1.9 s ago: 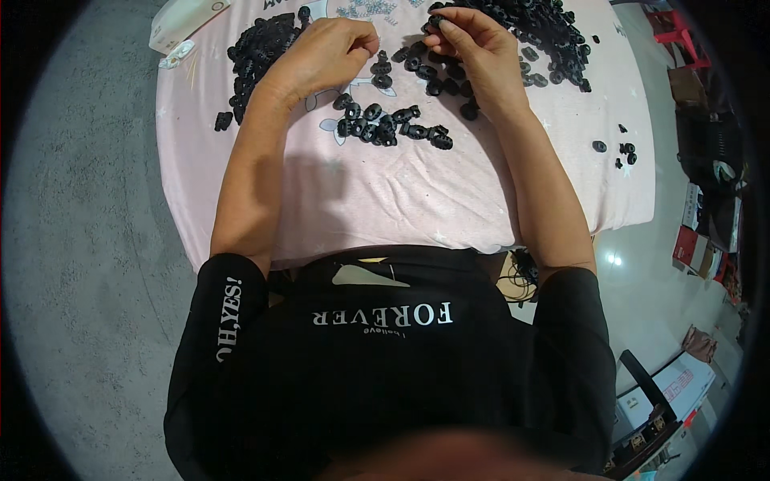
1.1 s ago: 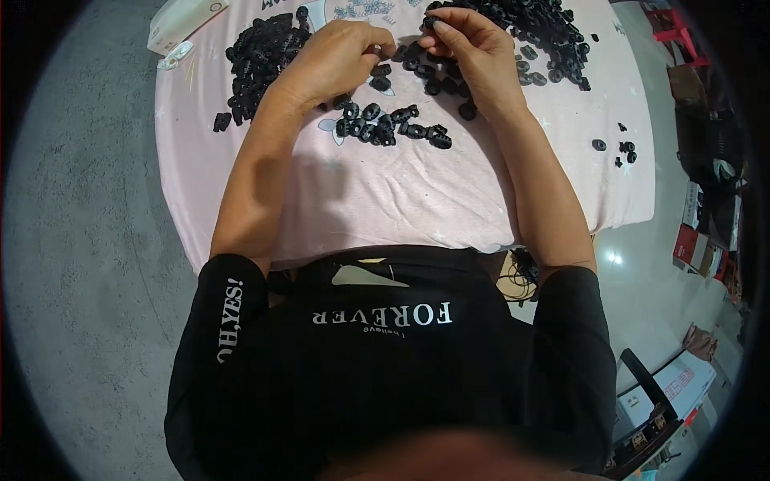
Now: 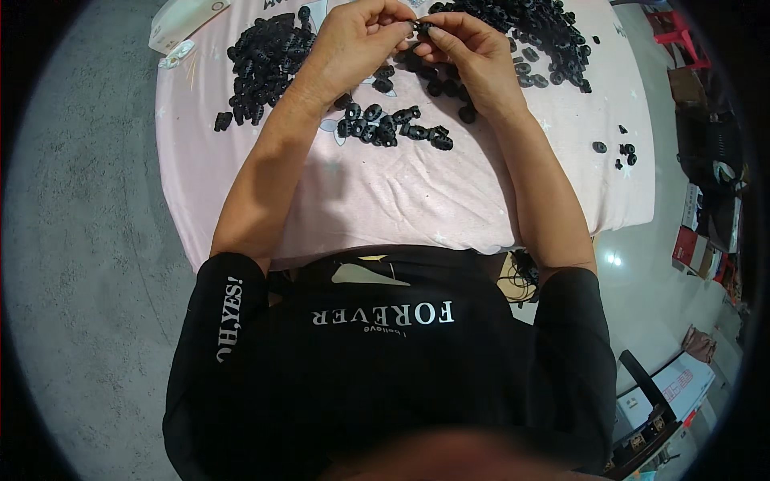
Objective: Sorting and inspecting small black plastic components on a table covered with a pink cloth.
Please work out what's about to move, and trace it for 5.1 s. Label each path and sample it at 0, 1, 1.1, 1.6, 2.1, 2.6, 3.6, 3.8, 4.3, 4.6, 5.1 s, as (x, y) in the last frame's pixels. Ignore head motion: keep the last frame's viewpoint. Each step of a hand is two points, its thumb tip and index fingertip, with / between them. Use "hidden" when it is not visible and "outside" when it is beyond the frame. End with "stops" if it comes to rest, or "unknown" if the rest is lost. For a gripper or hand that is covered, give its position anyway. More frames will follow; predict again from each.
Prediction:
left hand: (404, 28)/(411, 25) (407, 29)/(417, 34) (407, 30)/(416, 37) (412, 36)/(412, 58) (405, 40)/(405, 60) (413, 37)/(411, 56) (409, 34)/(400, 47) (412, 31)/(400, 44) (415, 27)/(407, 40) (415, 24)/(407, 36) (435, 44)/(414, 42)

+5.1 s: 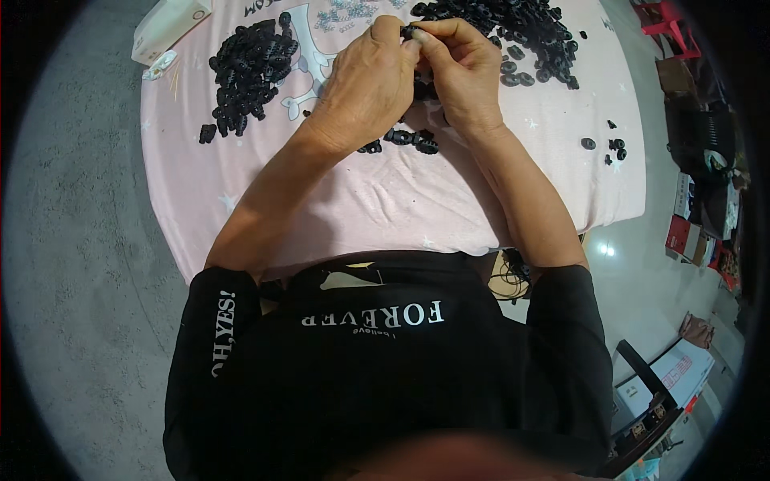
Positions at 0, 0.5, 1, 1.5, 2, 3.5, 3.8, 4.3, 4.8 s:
black oval cord-lock shell: (408, 31) (411, 35) (399, 35) (400, 36) (323, 7) (312, 44) stops
left hand: (416, 45)/(395, 44) (418, 51)/(404, 25) (409, 51)/(401, 14) (400, 44)/(402, 23) (333, 9)/(319, 0) (398, 108)/(391, 101) (393, 98)/(389, 92) (381, 98)/(381, 88) (391, 43)/(394, 36)
right hand: (418, 35)/(411, 28) (419, 33)/(415, 27) (405, 37)/(401, 30) (404, 39)/(401, 33) (440, 17)/(431, 14) (423, 26)/(415, 22) (420, 27)/(412, 24) (419, 26)/(411, 25) (407, 37)/(400, 34)

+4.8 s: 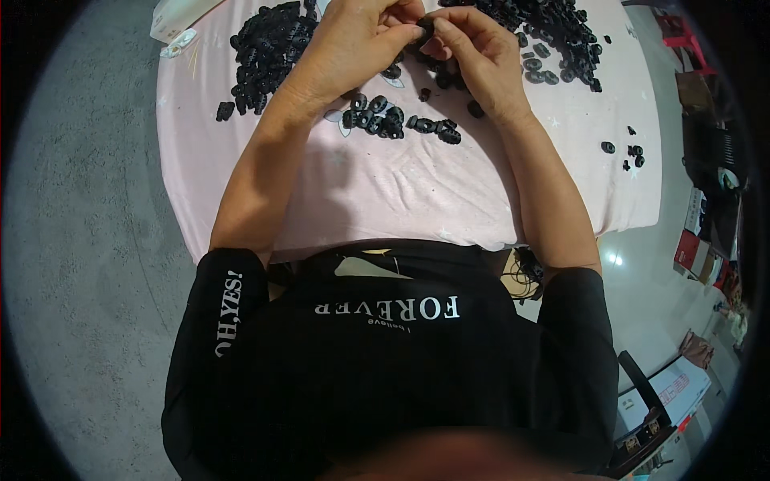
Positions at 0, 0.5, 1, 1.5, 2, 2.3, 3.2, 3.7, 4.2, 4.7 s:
black oval cord-lock shell: (425, 25) (429, 19) (441, 18) (450, 7) (453, 7) (451, 9) (437, 19) (433, 22) (429, 23) (440, 14)
small black plastic plunger: (425, 94) (425, 94) (425, 94) (426, 94) (413, 75) (404, 62) stops
left hand: (419, 30)/(422, 24) (417, 21)/(421, 11) (409, 43)/(412, 39) (419, 91)/(424, 83) (426, 83)/(419, 79) (391, 23)/(389, 21) (386, 32)/(384, 28) (418, 21)/(419, 25) (419, 20)/(417, 21) (404, 37)/(401, 35)
right hand: (435, 25)/(427, 22) (433, 26)/(426, 19) (447, 15)/(442, 6) (454, 12)/(454, 12) (457, 11)/(458, 11) (456, 13)/(456, 12) (443, 21)/(435, 18) (443, 21)/(431, 15) (436, 26)/(424, 18) (447, 16)/(439, 11)

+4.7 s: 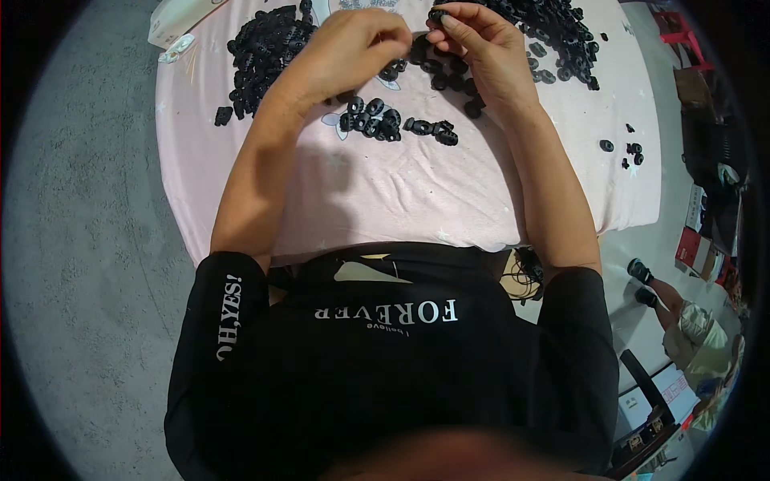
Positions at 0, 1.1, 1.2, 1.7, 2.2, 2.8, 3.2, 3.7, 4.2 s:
black oval cord-lock shell: (437, 16) (433, 19) (431, 21) (425, 24) (423, 29) (425, 27) stops
small black plastic plunger: (399, 65) (407, 30) (408, 27) (415, 23) (414, 27) hidden hidden hidden hidden
left hand: (401, 40)/(398, 38) (404, 38)/(403, 36) (404, 32)/(401, 31) (409, 22)/(417, 22) (403, 28)/(414, 40) (404, 27)/(407, 44) (413, 25)/(413, 41) (419, 21)/(416, 29) (427, 37)/(422, 6)
right hand: (444, 18)/(435, 13) (439, 22)/(431, 17) (439, 23)/(430, 18) (436, 26)/(423, 20) (431, 30)/(418, 23) (434, 28)/(420, 23) (435, 28)/(425, 25) (440, 26)/(431, 19) (436, 29)/(431, 24)

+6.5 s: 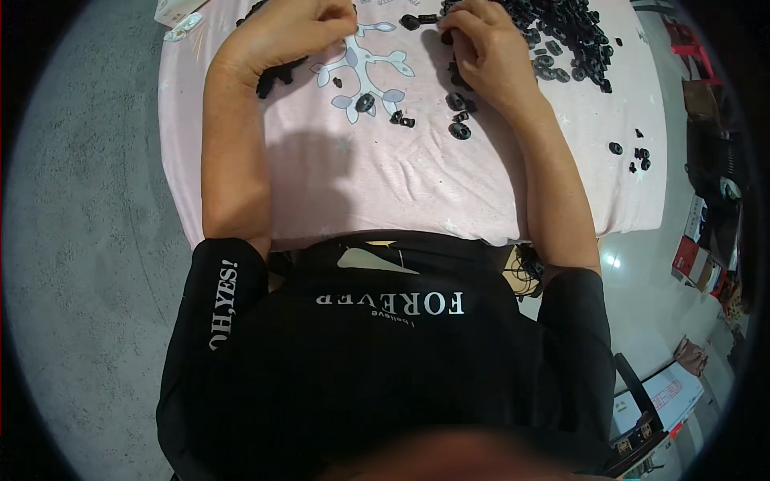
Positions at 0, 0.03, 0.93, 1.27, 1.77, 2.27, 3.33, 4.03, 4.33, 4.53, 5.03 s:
black oval cord-lock shell: (410, 22) (410, 22) (410, 22) (412, 20) (407, 28) (421, 20) (429, 39) stops
black oval cord-lock shell: hidden hidden hidden hidden hidden (454, 11) (472, 5) (471, 2) (470, 2) (465, 3) (452, 9)
left hand: (351, 26)/(343, 39) (351, 29)/(341, 43) (385, 26)/(376, 37) (414, 24)/(416, 15) (404, 30)/(405, 24) (413, 20)/(417, 14) (424, 26)/(432, 21) (381, 5)/(384, 2) (383, 9)/(384, 6) (387, 12)/(385, 9) (428, 8)/(429, 14)
right hand: (451, 34)/(449, 29) (451, 35)/(448, 28) (443, 41)/(436, 29) (486, 6)/outside outside (463, 15)/(453, 7) (478, 4)/outside (480, 2)/outside (477, 3)/outside (473, 4)/outside (460, 11)/(452, 6)

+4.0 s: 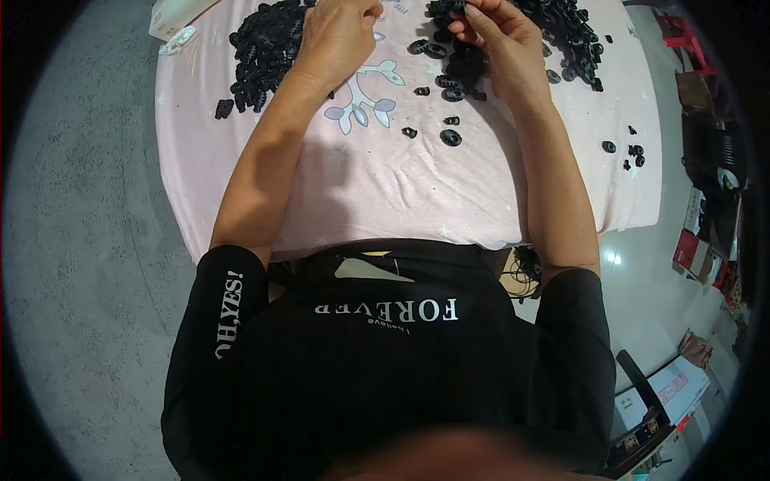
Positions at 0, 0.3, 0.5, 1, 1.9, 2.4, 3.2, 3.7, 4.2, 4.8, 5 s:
black oval cord-lock shell: (457, 7) (456, 8) (452, 9) (439, 16) (452, 9) (446, 12) (436, 18) stops
small black plastic plunger: (421, 91) (421, 91) (421, 91) (421, 91) (421, 91) (423, 65) (426, 16) (428, 16) (429, 16) hidden hidden
left hand: (369, 15)/(372, 11) (371, 18)/(372, 15) (375, 21)/(373, 19) (415, 16)/(416, 22) (425, 71)/(420, 70) (417, 70)/(420, 62) (422, 14)/(430, 17) (418, 16)/(425, 17) (420, 19)/(430, 31) (426, 21)/(433, 45) (428, 19)/(433, 46)
right hand: (466, 7)/(457, 3) (464, 7)/(455, 3) (459, 9)/(451, 5) (447, 16)/(439, 12) (459, 11)/(448, 6) unknown

